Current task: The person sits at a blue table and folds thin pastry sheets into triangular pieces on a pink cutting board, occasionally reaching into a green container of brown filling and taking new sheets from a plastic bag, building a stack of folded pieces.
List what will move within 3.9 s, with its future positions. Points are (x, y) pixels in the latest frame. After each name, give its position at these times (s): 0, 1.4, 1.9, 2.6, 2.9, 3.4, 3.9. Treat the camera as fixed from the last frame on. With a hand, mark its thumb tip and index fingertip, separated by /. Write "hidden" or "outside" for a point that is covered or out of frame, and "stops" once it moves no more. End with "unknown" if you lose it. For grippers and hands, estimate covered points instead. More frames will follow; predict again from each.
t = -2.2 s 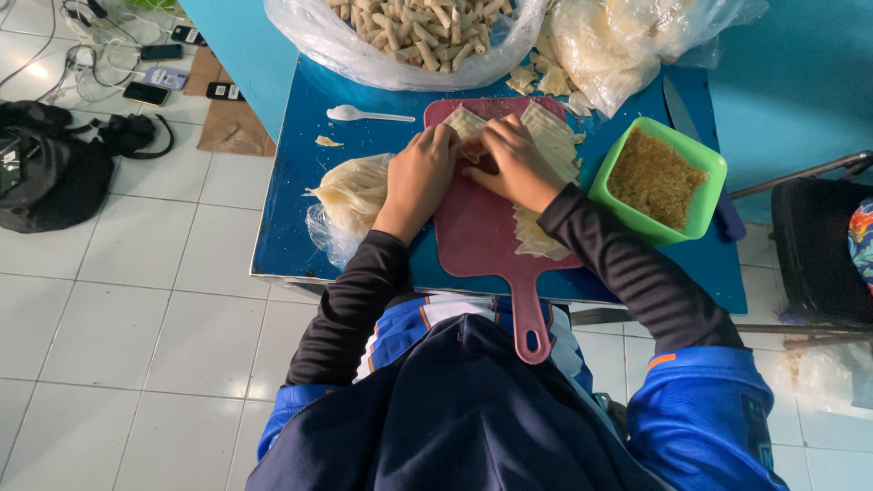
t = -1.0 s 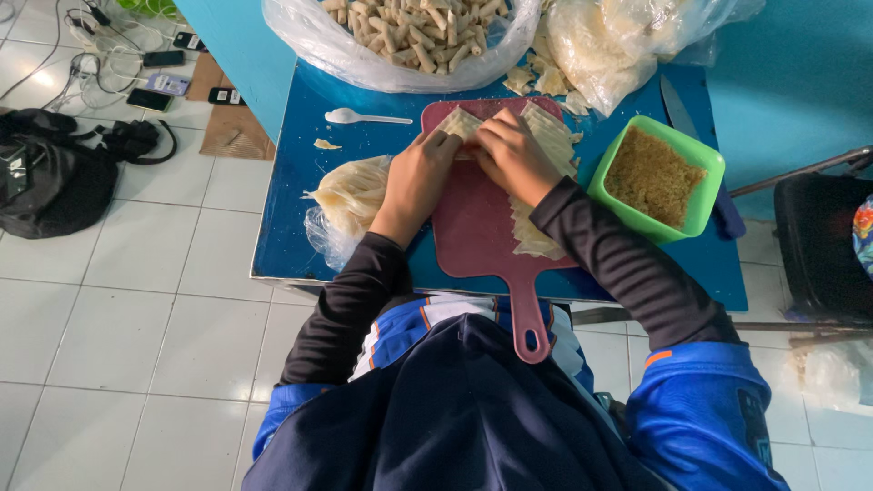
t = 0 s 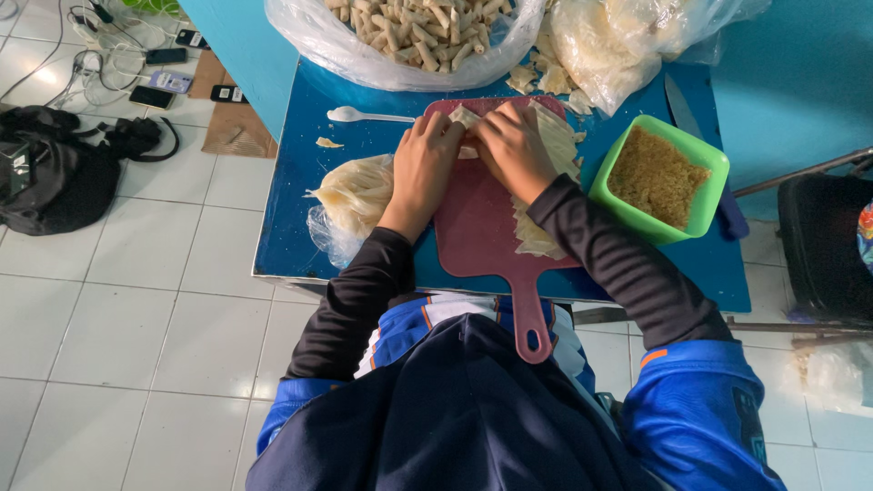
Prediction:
thin pastry wrapper: (464, 121) (462, 117) (475, 95) hidden hidden hidden hidden
thin pastry wrapper: hidden hidden (471, 136) (471, 136) (471, 136) (470, 154) (467, 162)
left hand: (454, 143)/(459, 135) (452, 154)/(458, 143) (453, 157)/(460, 147) (453, 160)/(458, 154) (454, 163)/(465, 151) (457, 167)/(467, 161) (436, 168)/(433, 155)
right hand: (476, 142)/(467, 132) (453, 121)/(450, 111) (460, 89)/(461, 82) (650, 107)/(648, 115) (617, 195)/(613, 185) (618, 194)/(620, 185) (652, 148)/(658, 142)

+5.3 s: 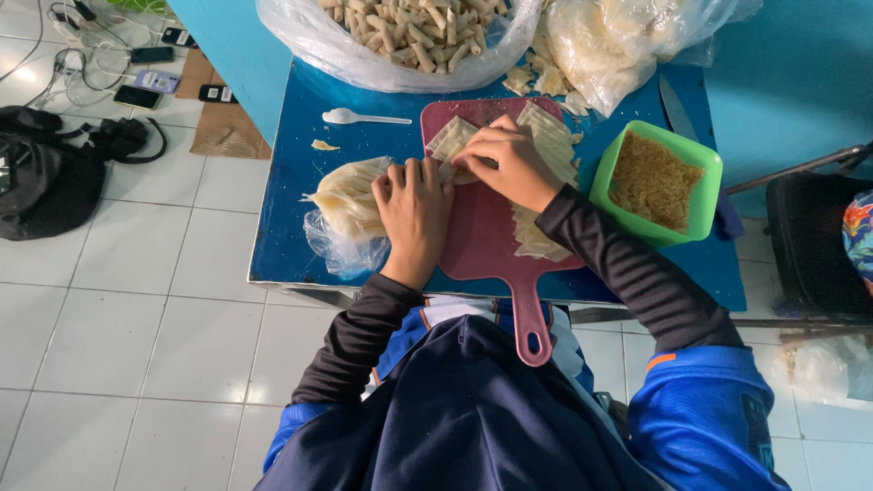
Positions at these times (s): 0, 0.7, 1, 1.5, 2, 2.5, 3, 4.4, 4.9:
left hand: (450, 180)/(430, 175) (462, 176)/(441, 164) (454, 166)/(439, 160) (455, 165)/(445, 155) (459, 176)/(462, 168) (459, 171)/(456, 159) (454, 180)/(456, 175) stops
right hand: (462, 162)/(457, 155) (467, 162)/(461, 151) (458, 157)/(463, 148) (480, 148)/(479, 146) (483, 163)/(493, 157) (478, 167)/(470, 155) (478, 165)/(469, 156) (468, 170)/(471, 161) (476, 177)/(471, 161)

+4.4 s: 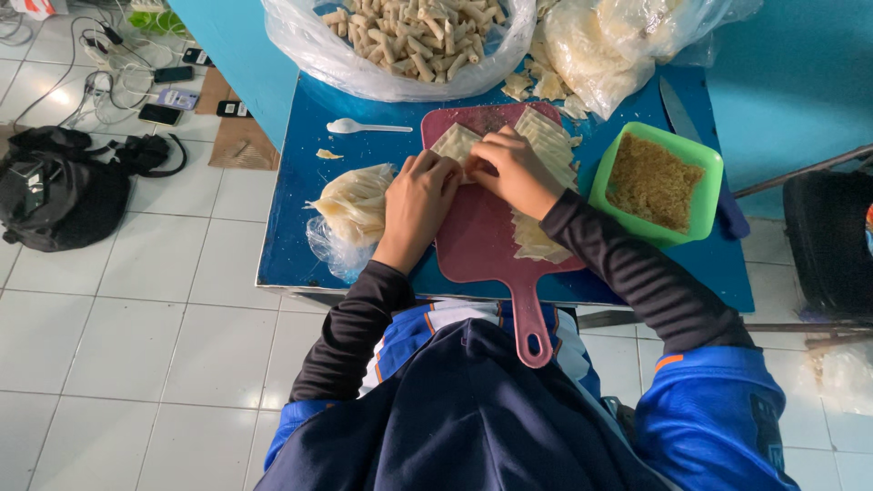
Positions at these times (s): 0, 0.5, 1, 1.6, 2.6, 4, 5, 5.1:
thin pastry wrapper: (462, 169) (467, 167) (466, 165) (465, 167) (477, 154) hidden hidden hidden
thin pastry wrapper: hidden hidden hidden hidden (457, 145) (473, 173) (458, 173) (459, 172)
left hand: (456, 174)/(453, 173) (459, 182)/(458, 175) (456, 177)/(456, 164) (452, 181)/(453, 172) (437, 168)/(437, 137) (456, 188)/(467, 171) (463, 191)/(435, 177) (462, 189)/(435, 178)
right hand: (472, 176)/(474, 167) (480, 183)/(474, 166) (477, 178)/(475, 165) (474, 181)/(474, 170) (474, 165)/(476, 155) (611, 202)/(610, 194) (464, 184)/(465, 176) (465, 187)/(464, 176)

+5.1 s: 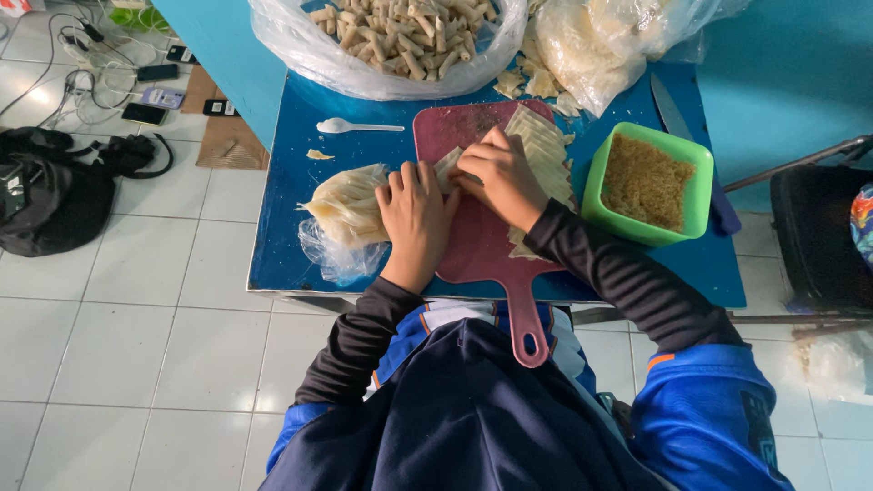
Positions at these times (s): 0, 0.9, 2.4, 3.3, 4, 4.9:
left hand: (455, 187)/(427, 176) (448, 182)/(432, 173) (458, 181)/(457, 166) (453, 182)/(452, 168) (455, 184)/(452, 177) (450, 171)/(441, 169)
right hand: (458, 185)/(457, 174) (462, 174)/(467, 166) (483, 176)/(489, 165) (481, 201)/(470, 181) (485, 198)/(465, 184) (463, 189)/(467, 176)

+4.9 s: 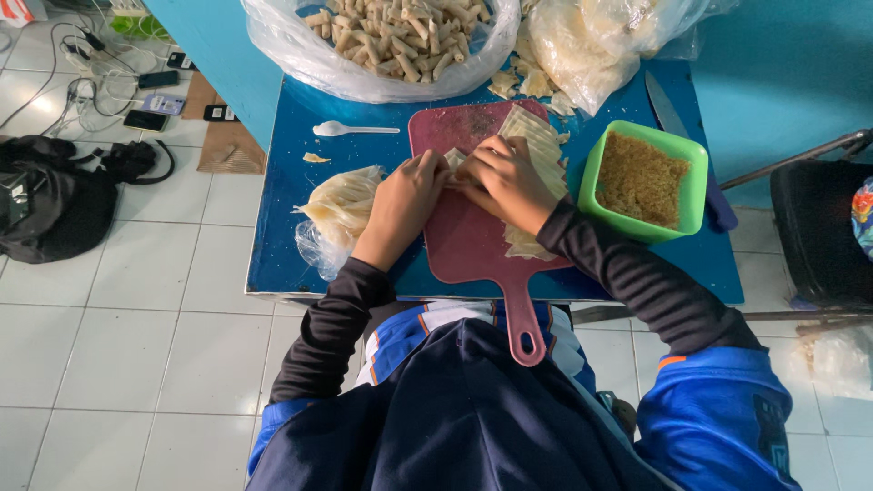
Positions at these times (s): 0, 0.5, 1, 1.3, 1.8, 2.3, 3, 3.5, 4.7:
thin pastry wrapper: (454, 168) (456, 168) (456, 163) (455, 161) (456, 159) (454, 154) (472, 132) (466, 161) (447, 153)
left hand: (447, 172)/(438, 170) (448, 172)/(445, 169) (447, 180)/(446, 174) (444, 177)/(446, 171) (441, 178)/(445, 167) (440, 176)/(446, 152) (444, 172)/(443, 137) (462, 169)/(457, 151) (451, 161)/(446, 146)
right hand: (461, 189)/(464, 177) (463, 179)/(463, 167) (473, 182)/(465, 169) (468, 171)/(463, 159) (469, 172)/(466, 161) (474, 164)/(461, 151) (487, 141)/(481, 128) (487, 156)/(476, 151) (487, 187)/(494, 178)

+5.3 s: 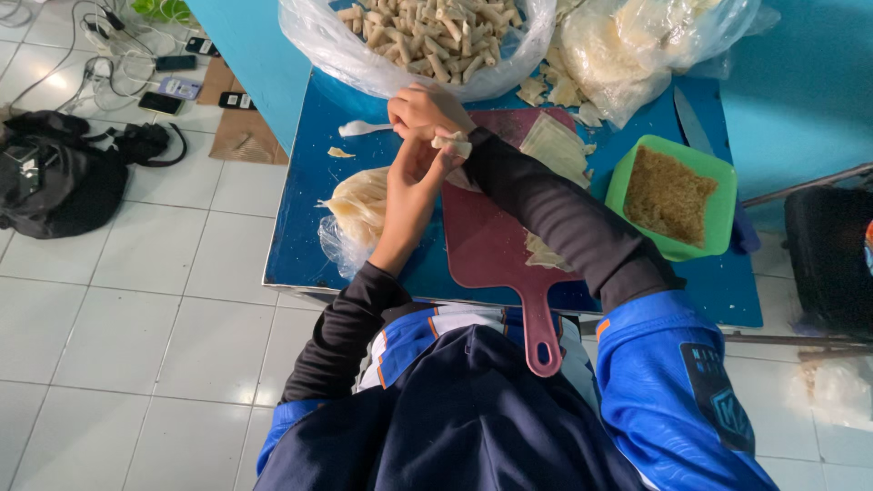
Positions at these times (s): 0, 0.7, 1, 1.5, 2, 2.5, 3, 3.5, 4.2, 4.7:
white plastic spoon: (374, 127) (510, 143) (509, 143) (517, 146) (521, 152) (510, 160) (528, 157) (523, 162) (520, 163) (531, 139)
thin pastry wrapper: (452, 143) (458, 150) (460, 152) (463, 153) (465, 156) (460, 156) (464, 157) (468, 161) stops
left hand: (448, 150)/(447, 134) (460, 158)/(460, 142) (460, 162)/(463, 147) (462, 160)/(465, 146) (464, 163)/(470, 147) (464, 167)/(462, 145) (465, 168)/(467, 149) (470, 169)/(472, 146) (474, 173)/(474, 152) (473, 174)/(473, 156)
right hand: (372, 122)/(375, 116) (531, 148)/(535, 141) (535, 148)/(534, 140) (545, 156)/(543, 149) (550, 162)/(546, 155) (535, 172)/(530, 163) (556, 167)/(552, 160) (545, 177)/(547, 173) (538, 177)/(545, 176) (555, 155)/(561, 157)

